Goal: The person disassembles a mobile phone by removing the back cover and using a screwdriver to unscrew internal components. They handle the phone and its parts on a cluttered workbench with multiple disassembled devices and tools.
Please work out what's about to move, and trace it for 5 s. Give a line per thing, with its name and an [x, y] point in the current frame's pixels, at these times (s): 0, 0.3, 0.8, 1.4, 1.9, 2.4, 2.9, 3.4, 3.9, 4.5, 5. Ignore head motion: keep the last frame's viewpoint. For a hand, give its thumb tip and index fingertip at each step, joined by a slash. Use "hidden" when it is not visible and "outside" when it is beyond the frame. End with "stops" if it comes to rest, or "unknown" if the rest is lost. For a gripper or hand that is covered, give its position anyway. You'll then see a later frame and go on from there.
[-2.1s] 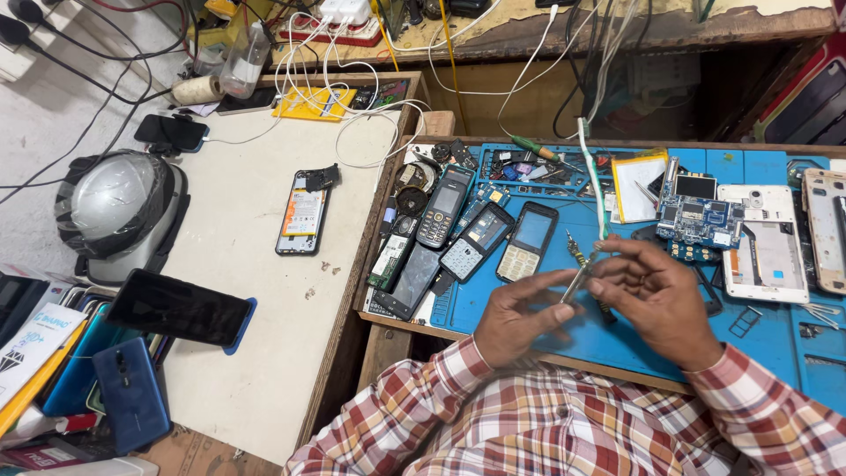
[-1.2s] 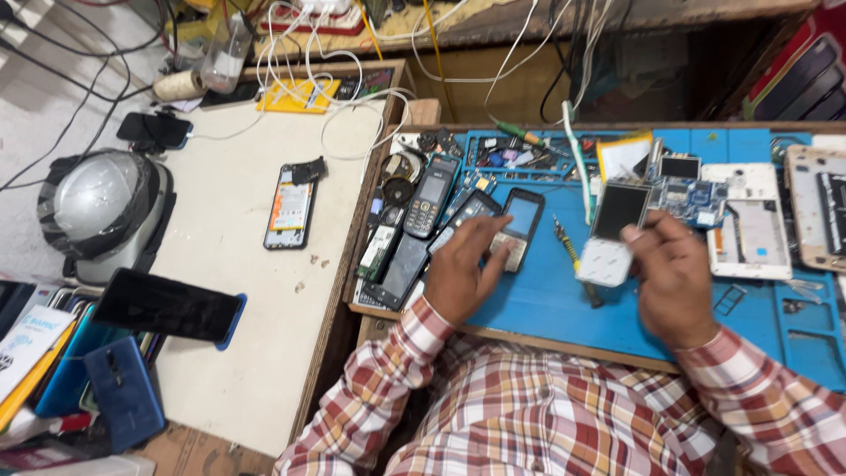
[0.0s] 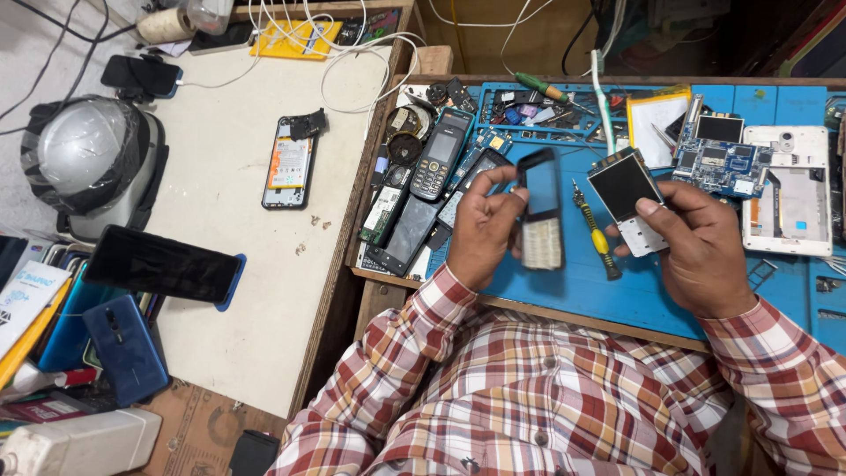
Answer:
small blue phone mainboard with screen: [632, 202] [623, 202] [566, 212] [561, 213] [545, 219] [551, 226] [561, 244] [565, 252] [579, 245] [571, 221] [567, 229]
black phone front housing with beige keypad: [541, 210] [539, 210] [557, 236] [558, 236] [546, 229] [551, 228] [561, 245] [565, 253] [579, 246] [571, 222] [567, 230]
left hand: [523, 196]/[522, 179] [528, 222]/[510, 172] [558, 252]/[532, 184] [551, 250]/[525, 189] [526, 223]/[518, 188] [530, 227]/[518, 186] [544, 241]/[540, 195] [548, 245]/[549, 212] [561, 261]/[568, 227] [555, 245]/[563, 225] [538, 227]/[545, 202]
right hand: [646, 204]/[627, 192] [630, 211]/[623, 192] [594, 235]/[580, 219] [583, 236]/[566, 221] [556, 279]/[540, 237] [564, 279]/[564, 235] [587, 257]/[584, 226] [591, 244]/[589, 234] [596, 230]/[589, 222] [589, 246]/[581, 237] [585, 263]/[583, 252]

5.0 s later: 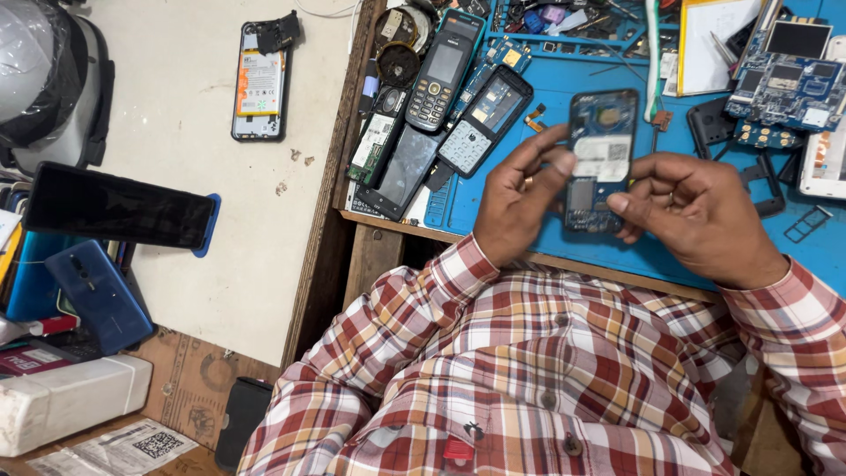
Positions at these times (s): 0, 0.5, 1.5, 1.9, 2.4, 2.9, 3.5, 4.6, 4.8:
small blue phone mainboard with screen: [600, 161] [595, 198] [584, 190] [548, 157] [442, 99] [518, 123] [356, 78] [554, 156] [554, 145]
black phone front housing with beige keypad: [600, 163] [595, 199] [584, 192] [548, 158] [442, 100] [518, 124] [356, 81] [553, 157] [553, 146]
black H-shaped plastic frame piece: hidden hidden hidden [681, 177] [681, 177] [681, 177] [678, 206] [672, 201] [672, 201]
large blue circuit board: [787, 87] [787, 87] [787, 87] [787, 87] [787, 87] [787, 87] [787, 87] [791, 84] [834, 76]
keypad circuit board with small LCD: [797, 40] [797, 40] [797, 40] hidden hidden hidden hidden [812, 49] [803, 62]
left hand: [565, 160]/[574, 125] [575, 179]/[585, 153] [550, 154]/[564, 141] [514, 128]/[538, 121] [411, 77]/[436, 58] [492, 107]/[497, 72] [313, 60]/[311, 19] [554, 146]/[554, 100] [558, 143]/[545, 83]
right hand: [617, 204]/[614, 189] [614, 189]/[618, 195] [623, 201]/[618, 174] [808, 129]/[823, 116] [737, 198]/[752, 168] [738, 200]/[739, 168] [699, 235]/[705, 200] [775, 163]/[822, 110] [829, 144]/outside

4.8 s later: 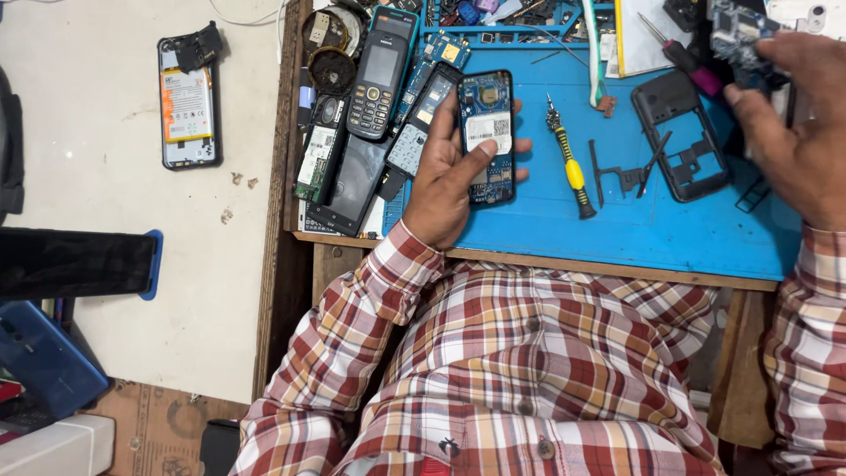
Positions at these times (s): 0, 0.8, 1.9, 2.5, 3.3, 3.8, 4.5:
small blue phone mainboard with screen: [488, 138] [500, 124] [535, 156] [537, 158] [548, 174] stops
black phone front housing with beige keypad: [488, 139] [500, 125] [536, 159] [538, 158] [549, 174] stops
black upper back cover piece: hidden hidden [566, 117] [556, 116] [582, 147] [575, 130] [569, 126]
large blue circuit board: [744, 37] [682, 130] [588, 148] stops
keypad circuit board with small LCD: [714, 26] [692, 74] [680, 66] stops
left hand: [490, 137]/[471, 74] [496, 119]/[481, 68] [528, 168]/[522, 92] [532, 168]/[524, 92] [545, 185]/[547, 109] [544, 187]/[544, 107] [540, 182]/[537, 100]
right hand: [752, 102]/[777, 67] [699, 192]/[710, 151] [551, 160]/[575, 86] [556, 157]/[582, 115] [590, 174]/[605, 114] [576, 167]/[599, 102] [565, 158]/[589, 106]

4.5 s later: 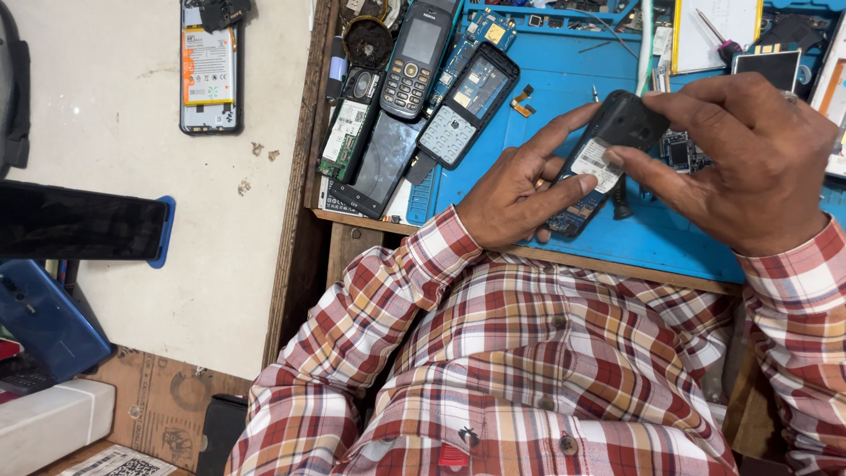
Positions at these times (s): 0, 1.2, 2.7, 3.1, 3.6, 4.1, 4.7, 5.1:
small blue phone mainboard with screen: [596, 168] [589, 187] [565, 123] [569, 131] [571, 132] [577, 143] stops
black phone front housing with beige keypad: [599, 168] [589, 187] [564, 123] [569, 131] [571, 132] [577, 143] stops
black upper back cover piece: [629, 124] [605, 143] [554, 69] [563, 78] [568, 80] [583, 94] [585, 95] [582, 88]
black H-shaped plastic frame piece: hidden hidden [701, 143] [629, 155] [605, 155] [605, 167] [600, 169] [584, 168]
left hand: [591, 181]/[593, 94] [579, 160]/[572, 128] [551, 121]/[549, 85] [573, 147]/[559, 89] [578, 157]/[560, 90] [584, 168]/[571, 94] [579, 156]/[574, 89] [550, 119]/[573, 88]
right hand: [618, 158]/[656, 104] [629, 158]/[637, 136] [691, 152]/[692, 137] [617, 166]/[637, 99] [632, 154]/[612, 137] [633, 155]/[634, 158] [639, 159]/[627, 150] [624, 168]/[619, 164]

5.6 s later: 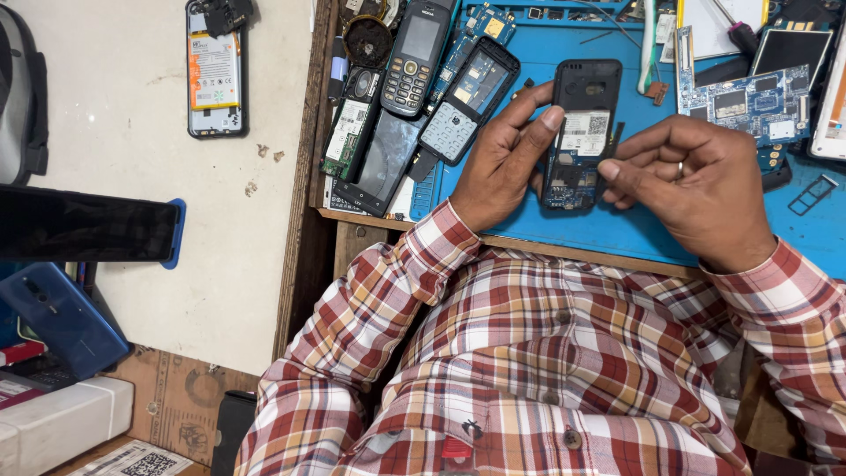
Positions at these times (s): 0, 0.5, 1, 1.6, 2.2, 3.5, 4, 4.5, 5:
small blue phone mainboard with screen: [582, 136] [584, 138] [604, 135] [599, 132] [589, 128] [581, 129] [587, 134] [589, 138] [599, 134]
black phone front housing with beige keypad: [582, 136] [584, 138] [604, 135] [599, 132] [589, 128] [581, 129] [587, 134] [589, 138] [599, 134]
black upper back cover piece: [587, 85] [589, 87] [610, 81] [598, 77] [583, 75] [574, 76] [584, 84] [588, 87] [600, 80]
black H-shaped plastic frame piece: [583, 165] [581, 167] [599, 163] [600, 163] [614, 157] [669, 130] [603, 154] [594, 164] [600, 163]
left hand: [551, 117]/[573, 83] [551, 118]/[577, 84] [570, 142]/[580, 81] [565, 129]/[574, 93] [550, 118]/[563, 88] [542, 115]/[554, 85] [550, 121]/[563, 92] [550, 125]/[564, 93] [557, 130]/[566, 82]
right hand: [613, 169]/[620, 157] [617, 162]/[620, 151] [635, 152]/[640, 112] [628, 154]/[636, 129] [639, 148]/[639, 116] [715, 103]/[668, 108] [642, 144]/[640, 125] [625, 147]/[631, 142] [635, 142]/[642, 115]

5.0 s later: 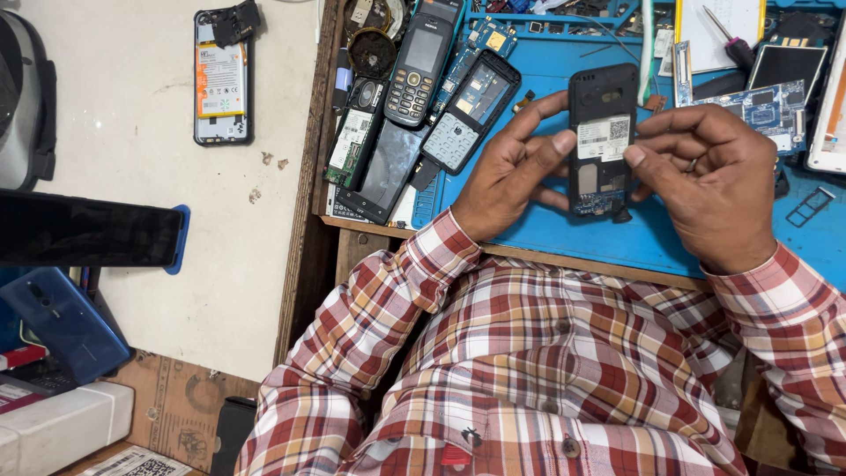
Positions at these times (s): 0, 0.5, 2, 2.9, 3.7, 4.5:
small blue phone mainboard with screen: [601, 143] [596, 146] [611, 138] [599, 142] [595, 171] [611, 150]
black phone front housing with beige keypad: [601, 143] [596, 146] [611, 138] [606, 143] [597, 169] [611, 150]
black upper back cover piece: [603, 91] [601, 96] [624, 82] [646, 96] [626, 130] [629, 98]
black H-shaped plastic frame piece: [603, 172] [596, 176] [608, 167] [574, 168] [579, 194] [604, 181]
left hand: [561, 139]/[569, 93] [566, 149]/[570, 96] [579, 156]/[588, 138] [562, 136]/[590, 120] [576, 152]/[593, 132] [580, 156]/[591, 113]
right hand: [638, 151]/[644, 125] [623, 168]/[618, 139] [628, 175]/[620, 155] [656, 157]/[639, 132] [626, 184]/[622, 160] [650, 153]/[647, 117]

